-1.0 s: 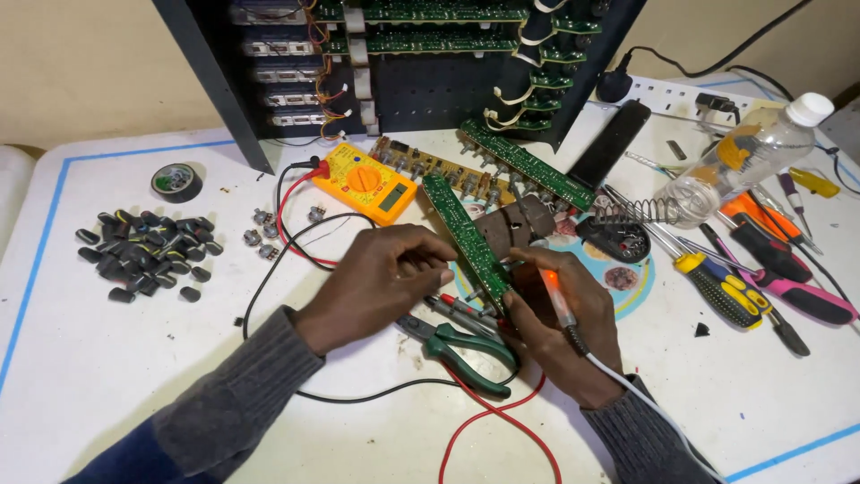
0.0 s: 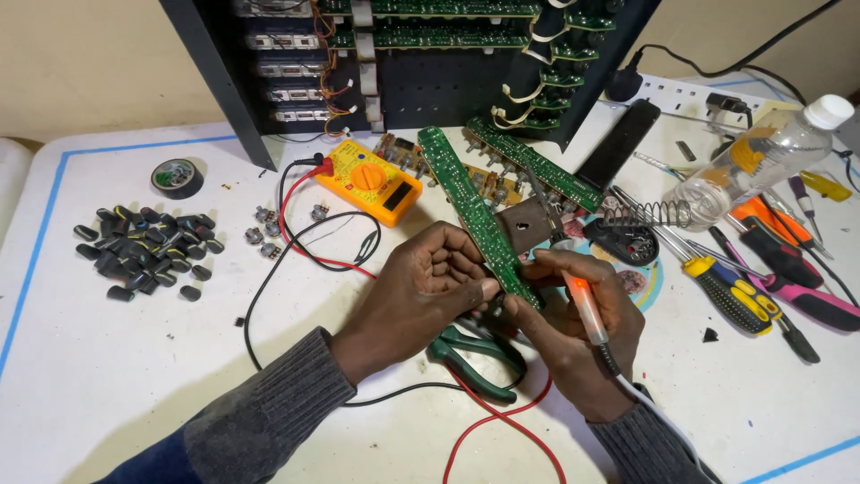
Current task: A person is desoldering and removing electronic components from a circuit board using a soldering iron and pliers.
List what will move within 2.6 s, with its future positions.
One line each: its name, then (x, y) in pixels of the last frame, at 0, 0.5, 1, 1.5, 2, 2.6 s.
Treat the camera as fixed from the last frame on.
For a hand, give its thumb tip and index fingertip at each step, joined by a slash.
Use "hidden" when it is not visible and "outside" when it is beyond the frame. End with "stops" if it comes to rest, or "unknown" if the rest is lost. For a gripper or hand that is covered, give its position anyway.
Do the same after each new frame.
long green circuit board: (476, 218) (472, 239) (462, 217) stops
soldering iron with clear orange handle: (579, 289) (585, 288) (614, 281) (582, 289) (579, 292) (588, 307)
left hand: (496, 288)/(480, 269) (419, 195)/(428, 179) (405, 194)/(407, 184) (396, 186)/(402, 187) stops
right hand: (510, 301)/(545, 256) (532, 289)/(553, 255) (601, 281)/(606, 259) (560, 293)/(569, 268) (554, 291)/(566, 271) (564, 295)/(571, 284)

